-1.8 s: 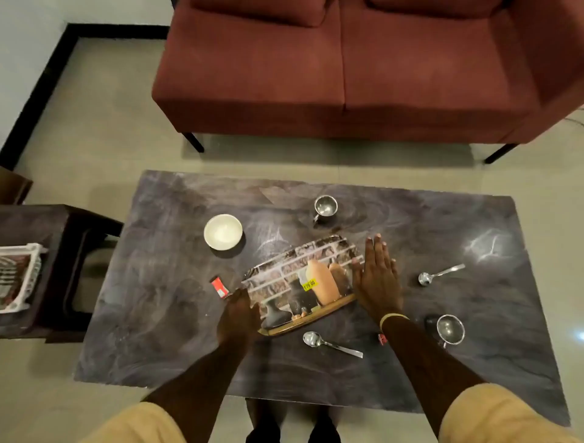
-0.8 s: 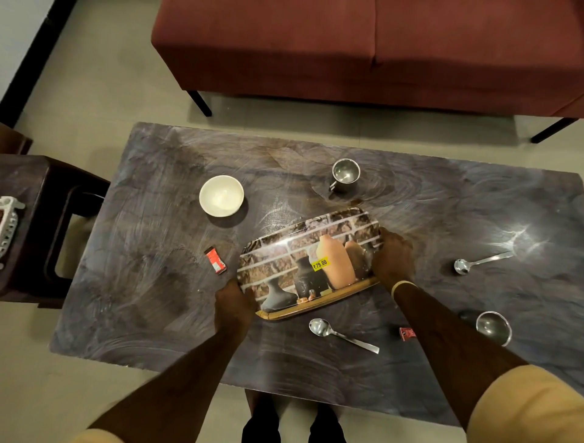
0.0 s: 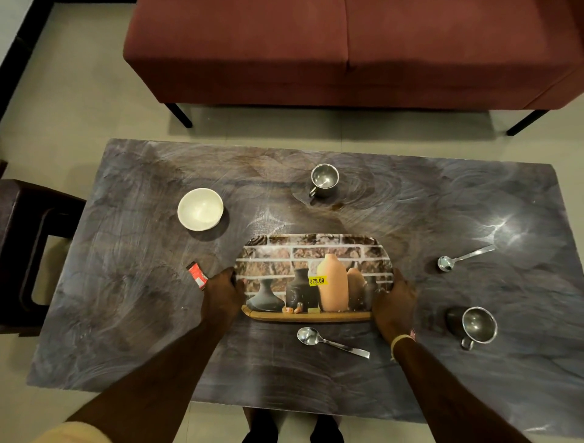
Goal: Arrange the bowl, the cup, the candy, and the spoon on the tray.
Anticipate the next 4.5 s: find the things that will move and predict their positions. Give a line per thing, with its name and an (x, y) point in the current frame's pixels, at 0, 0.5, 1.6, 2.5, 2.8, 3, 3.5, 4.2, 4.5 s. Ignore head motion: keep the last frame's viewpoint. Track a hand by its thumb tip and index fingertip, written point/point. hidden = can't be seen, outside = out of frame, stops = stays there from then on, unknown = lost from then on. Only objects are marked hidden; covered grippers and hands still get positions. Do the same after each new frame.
white bowl: (201, 209) (201, 209) (201, 209) (219, 221) (269, 248) (277, 256) stops
left hand: (239, 278)/(240, 279) (240, 279)/(242, 276) (181, 233)/(171, 230) (199, 228)/(205, 211) (246, 247)/(253, 228) (256, 256)/(260, 238) (260, 252)/(263, 235) (334, 321)/(330, 320) (436, 343)/(422, 330)
right hand: (376, 279)/(387, 273) (375, 282)/(389, 274) (253, 238)/(262, 228) (243, 229)/(240, 229) (289, 254)/(287, 255) (299, 263)/(296, 262) (298, 256)/(295, 259) (443, 353)/(440, 352) (487, 356)/(503, 369)

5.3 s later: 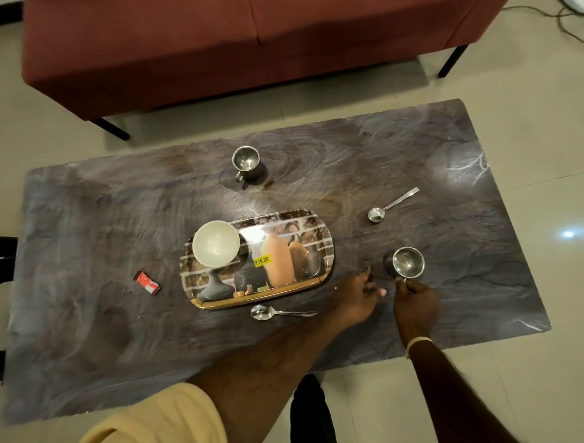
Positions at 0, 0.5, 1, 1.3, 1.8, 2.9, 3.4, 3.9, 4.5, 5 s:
steel cup with handle: (407, 263) (331, 259) (219, 287) (212, 287) stops
steel cup with handle: (246, 160) (246, 160) (246, 160) (246, 160) (246, 160) (246, 158) (250, 151) (261, 246) (244, 278) (244, 279)
left hand: (382, 291)/(367, 265) (323, 272)/(326, 278) (213, 300)/(217, 300) (207, 299)/(211, 303) (185, 287)/(188, 293) (234, 170)/(248, 177) (246, 173)/(260, 181) (251, 255)/(263, 255) (239, 290)/(251, 298) (239, 292)/(250, 303)
right hand: (401, 279)/(396, 290) (329, 282)/(322, 287) (217, 316)/(211, 317) (210, 317)/(204, 319) (210, 308)/(209, 313) (238, 177)/(235, 179) (252, 173)/(247, 175) (272, 267)/(262, 271) (253, 299)/(247, 305) (246, 305)/(238, 304)

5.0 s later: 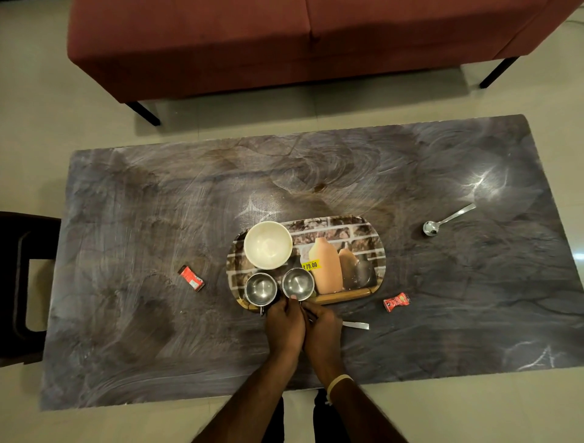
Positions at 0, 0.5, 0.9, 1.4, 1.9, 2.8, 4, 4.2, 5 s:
red wrapped candy: (396, 301) (396, 301) (396, 301) (393, 290) (321, 243) hidden (319, 241) stops
red and white wrapped candy: (191, 278) (191, 278) (191, 278) (191, 278) (191, 278) (191, 278) (199, 242) (255, 219) (348, 236)
left hand: (293, 297)/(304, 310) (355, 331)/(362, 339) (390, 306)/(394, 319) (381, 298)/(390, 301) (328, 257)/(333, 250) (246, 283)/(253, 283) (195, 247)/(196, 246) (248, 213)/(251, 211) (344, 226)/(349, 224)
right hand: (299, 312)/(291, 310) (398, 314)/(395, 312) (404, 300)/(410, 292) (407, 281)/(400, 278) (332, 232)/(323, 232) (278, 213)/(276, 209) (214, 234)/(211, 233) (268, 221)/(272, 219) (349, 247)/(356, 244)

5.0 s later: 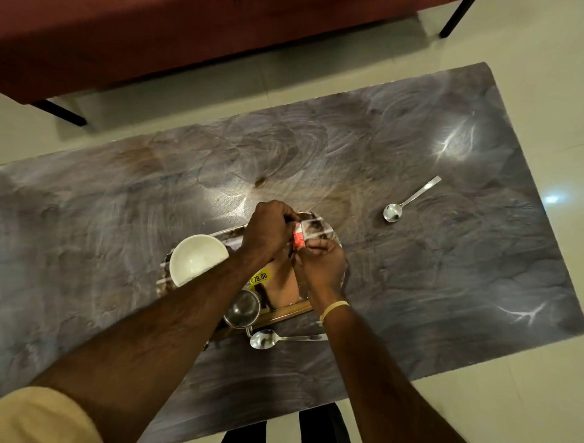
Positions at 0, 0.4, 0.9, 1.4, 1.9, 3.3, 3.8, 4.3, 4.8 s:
steel spoon: (287, 339) (287, 339) (287, 339) (291, 339) (301, 344) (283, 273) (280, 272) (278, 272) (285, 274)
left hand: (292, 225)/(297, 222) (287, 228)/(291, 222) (267, 351)/(267, 354) (256, 352)/(253, 349) (289, 347)/(288, 353) (297, 276)/(303, 272) (298, 271)/(303, 265) (298, 268)/(300, 262) (314, 276)/(310, 271)
right hand: (300, 249)/(307, 245) (296, 252)/(306, 248) (352, 334)/(351, 346) (331, 352)/(329, 336) (337, 352)/(333, 355) (316, 255)/(314, 252) (316, 256)/(307, 247) (315, 255)/(307, 247) (393, 215)/(391, 211)

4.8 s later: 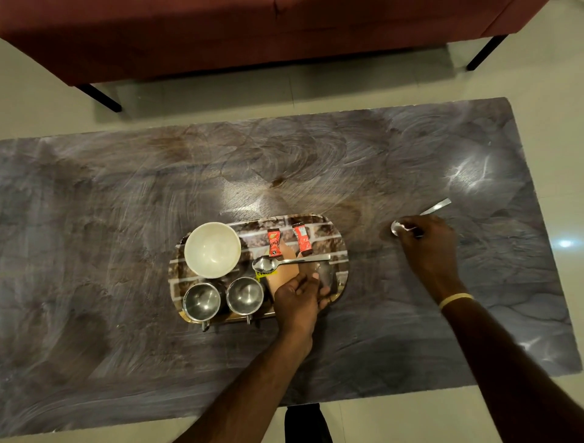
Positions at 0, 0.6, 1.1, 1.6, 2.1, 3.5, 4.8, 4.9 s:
steel spoon: (422, 216) (421, 214) (404, 212) (404, 220) (339, 251) (300, 275) (302, 271) (302, 268)
left hand: (317, 275)/(314, 271) (325, 273)/(326, 270) (338, 251)/(339, 250) (372, 198)/(366, 197) (301, 260)/(306, 258) (283, 283)/(289, 279) (288, 283)/(294, 279) (290, 286)/(297, 284)
right hand: (400, 228)/(399, 224) (388, 219)/(403, 228) (412, 241)/(415, 240) (430, 245)/(425, 244) (376, 247)/(372, 257) (338, 270)/(337, 267) (332, 256)/(339, 266) (336, 253)/(342, 268)

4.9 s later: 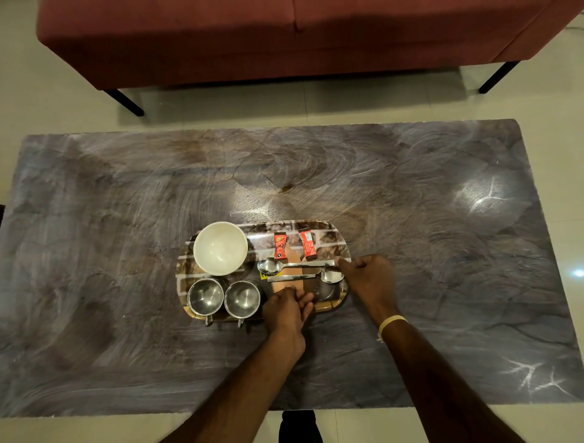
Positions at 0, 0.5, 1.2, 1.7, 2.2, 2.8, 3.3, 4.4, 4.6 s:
printed serving tray: (264, 270) (264, 270) (271, 271) (269, 274) (237, 277) (132, 274) (73, 268) (69, 260) (69, 260)
left hand: (293, 288)/(300, 287) (181, 285)/(187, 281) (175, 272)/(176, 267) (177, 280)/(183, 275) (151, 306)/(152, 299) (79, 345)/(78, 340) (56, 346)/(50, 343) outside outside
right hand: (340, 259)/(345, 274) (358, 266)/(353, 269) (351, 260)/(346, 256) (346, 257)/(342, 252) (313, 245)/(307, 240) (161, 197)/(161, 206) (60, 183)/(67, 190) outside outside

